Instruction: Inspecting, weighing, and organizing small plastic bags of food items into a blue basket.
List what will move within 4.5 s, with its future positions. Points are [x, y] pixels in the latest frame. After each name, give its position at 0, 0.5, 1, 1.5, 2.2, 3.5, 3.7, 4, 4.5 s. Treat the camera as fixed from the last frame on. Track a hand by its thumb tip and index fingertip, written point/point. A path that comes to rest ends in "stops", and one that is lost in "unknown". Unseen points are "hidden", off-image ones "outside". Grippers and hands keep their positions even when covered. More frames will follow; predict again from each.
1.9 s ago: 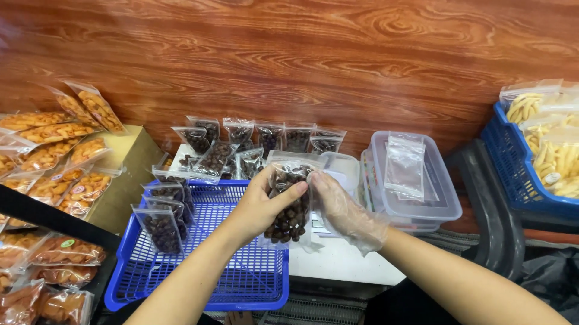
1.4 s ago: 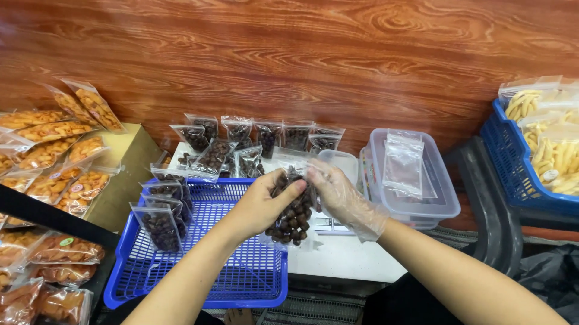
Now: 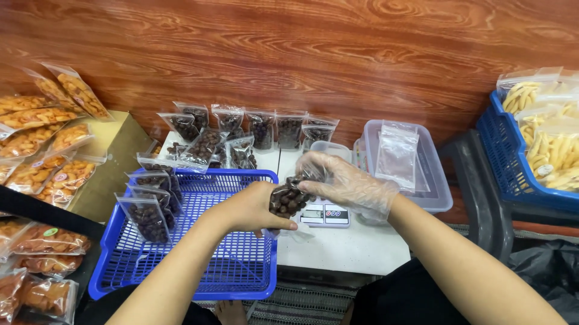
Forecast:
clear zip bag of chocolate balls: [292, 194] [294, 194] [291, 181] [340, 147] [324, 167] [298, 165] [286, 180] [261, 159] [239, 152]
crumpled white tissue: [300, 234] [300, 234] [300, 234] [300, 234] [300, 234] [300, 234] [300, 234] [300, 234] [289, 172]
left hand: [296, 229]/[288, 217] [306, 224]/[298, 210] [294, 211]/[284, 189] [241, 170]/[248, 164] [244, 180]/[254, 160] [304, 194]/[278, 136] [297, 201]/[291, 182] [276, 170]/[264, 156] [246, 142]/[238, 133]
right hand: [300, 184]/[295, 175] [292, 189]/[303, 194] [293, 189]/[286, 161] [340, 150]/[338, 126] [341, 152]/[337, 141] [312, 148]/[302, 146] [298, 155]/[297, 166] [299, 186]/[299, 193] [288, 178]/[290, 169]

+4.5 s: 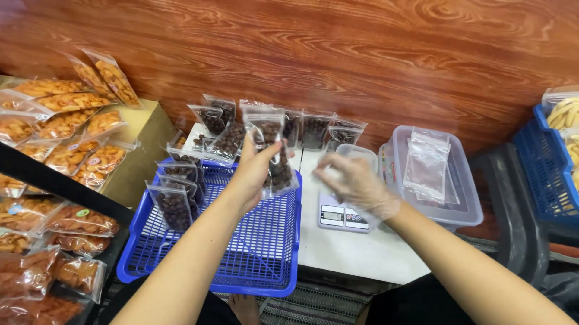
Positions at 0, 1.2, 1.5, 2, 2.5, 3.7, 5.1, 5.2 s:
clear zip bag of chocolate balls: [271, 152] [308, 183] [308, 193] [303, 178] [293, 173] [295, 185] [295, 188] [296, 192]
crumpled white tissue: [321, 176] [302, 166] [311, 159] [317, 152] [316, 160] [288, 195] [294, 202] [318, 155]
left hand: [278, 141]/[270, 131] [330, 170]/[324, 160] [321, 171]/[325, 168] [303, 146]/[322, 157] [290, 137]/[309, 144] [284, 138]/[314, 143] [306, 143]/[311, 160] [305, 149]/[317, 163]
right hand: [316, 181]/[318, 172] [299, 180]/[306, 173] [302, 169]/[315, 170] [312, 161]/[325, 165] [310, 167]/[320, 171] [279, 202]/[294, 205] [288, 209]/[307, 211] [314, 162]/[326, 171]

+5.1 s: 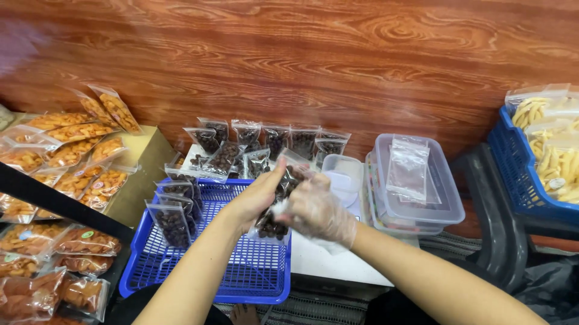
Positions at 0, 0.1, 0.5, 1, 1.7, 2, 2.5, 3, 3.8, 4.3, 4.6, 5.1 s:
clear zip bag of chocolate balls: [280, 197] [282, 200] [282, 201] [281, 208] [288, 174] [291, 174] [292, 187] [298, 197] [309, 195] [293, 178] [293, 191] [293, 177]
crumpled white tissue: [280, 209] [298, 165] [295, 174] [315, 149] [316, 155] [279, 204] [282, 199] [301, 161] [313, 154] [291, 189] [305, 157] [279, 202]
left hand: [287, 155]/[297, 171] [287, 160]/[301, 173] [285, 160]/[303, 180] [296, 167]/[308, 172] [294, 158]/[297, 161] [277, 155]/[294, 156] [281, 167]/[289, 163] [308, 169]/[308, 165] [311, 219]/[312, 171] [263, 153]/[284, 154] [284, 159]/[308, 156] [268, 158]/[290, 162]
right hand: [275, 216]/[293, 217] [297, 172]/[309, 179] [294, 183]/[307, 188] [314, 145]/[318, 157] [325, 142]/[323, 146] [273, 213]/[295, 214] [279, 207]/[297, 210] [299, 165]/[311, 174] [311, 152]/[326, 163] [283, 198]/[305, 208] [300, 162]/[317, 171] [271, 209]/[292, 213]

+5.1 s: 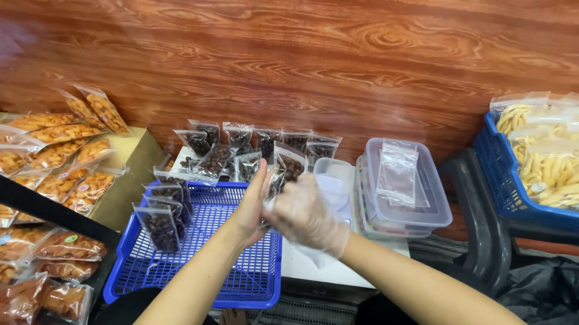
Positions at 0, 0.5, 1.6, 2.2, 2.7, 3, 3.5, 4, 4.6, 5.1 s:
clear zip bag of chocolate balls: [283, 181] [285, 187] [284, 210] [290, 201] [345, 154] [333, 176] [331, 183] [331, 183] [331, 169] [165, 255]
crumpled white tissue: [269, 206] [274, 199] [296, 246] stops
left hand: [258, 161]/[281, 165] [262, 160]/[282, 163] [305, 197]/[297, 201] [291, 179]/[284, 186] [276, 184]/[279, 188] [281, 187]/[266, 206] [283, 192]/[259, 216] [285, 192]/[280, 186] [203, 152]/[151, 104] [151, 138]/[144, 112]
right hand: [261, 213]/[282, 217] [269, 208]/[288, 212] [302, 178]/[303, 184] [310, 179]/[304, 183] [361, 141]/[357, 138] [342, 168]/[339, 165] [343, 168]/[343, 165] [339, 170]/[337, 173] [339, 165]/[337, 170] [166, 243]/[170, 246]

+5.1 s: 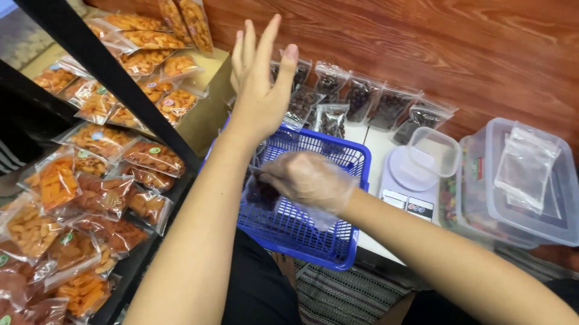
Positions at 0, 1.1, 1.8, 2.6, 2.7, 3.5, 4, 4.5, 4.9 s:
clear zip bag of chocolate balls: [262, 190] [234, 172] stops
clear zip bag of chocolate balls: [301, 106] [301, 106] [331, 105] [379, 105] [389, 119] [432, 150] [428, 175] [416, 155] [421, 156]
left hand: [291, 52]/[280, 17] [275, 51]/[273, 19] [303, 65]/[291, 36] [383, 152]/[366, 97] [384, 166]/[382, 149] [350, 143]/[371, 119] [365, 156]/[368, 132] stops
right hand: [264, 178]/[265, 181] [262, 133]/[264, 131] [300, 110]/[294, 108] [387, 118]/[385, 89] [428, 114]/[414, 101] [450, 146]/[448, 145] [448, 179]/[437, 162] [421, 163]/[426, 158] [428, 163]/[432, 156]

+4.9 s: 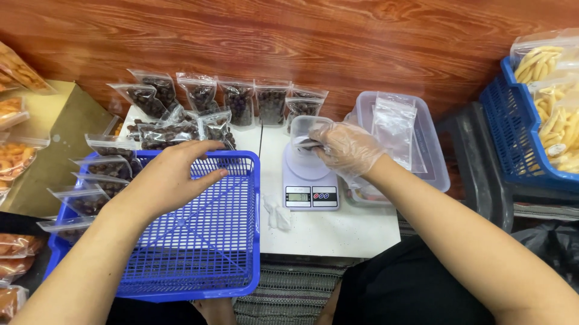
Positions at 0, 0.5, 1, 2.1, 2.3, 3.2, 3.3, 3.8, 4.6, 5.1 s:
clear zip bag of chocolate balls: [309, 144] [314, 148] [314, 148] [221, 149] [227, 136] [283, 154] [285, 177] [294, 196] [281, 201] [261, 197]
crumpled white tissue: [277, 216] [277, 216] [277, 216] [269, 215] [271, 205] [280, 134] [267, 171] [282, 165] [264, 172] [260, 228]
left hand: [222, 172]/[223, 144] [225, 176]/[222, 143] [226, 177]/[223, 137] [221, 148]/[205, 131] [230, 147]/[213, 127] [297, 182]/[278, 133] [305, 188]/[290, 160] [311, 209]/[282, 166] [299, 215]/[276, 167] [240, 185]/[264, 166]
right hand: [313, 151]/[316, 142] [318, 167]/[317, 140] [327, 165]/[321, 143] [277, 230]/[271, 219] [274, 210]/[271, 203] [280, 119]/[288, 116] [269, 149]/[274, 141] [273, 168]/[292, 167] [278, 163]/[287, 168] [260, 221]/[264, 218]

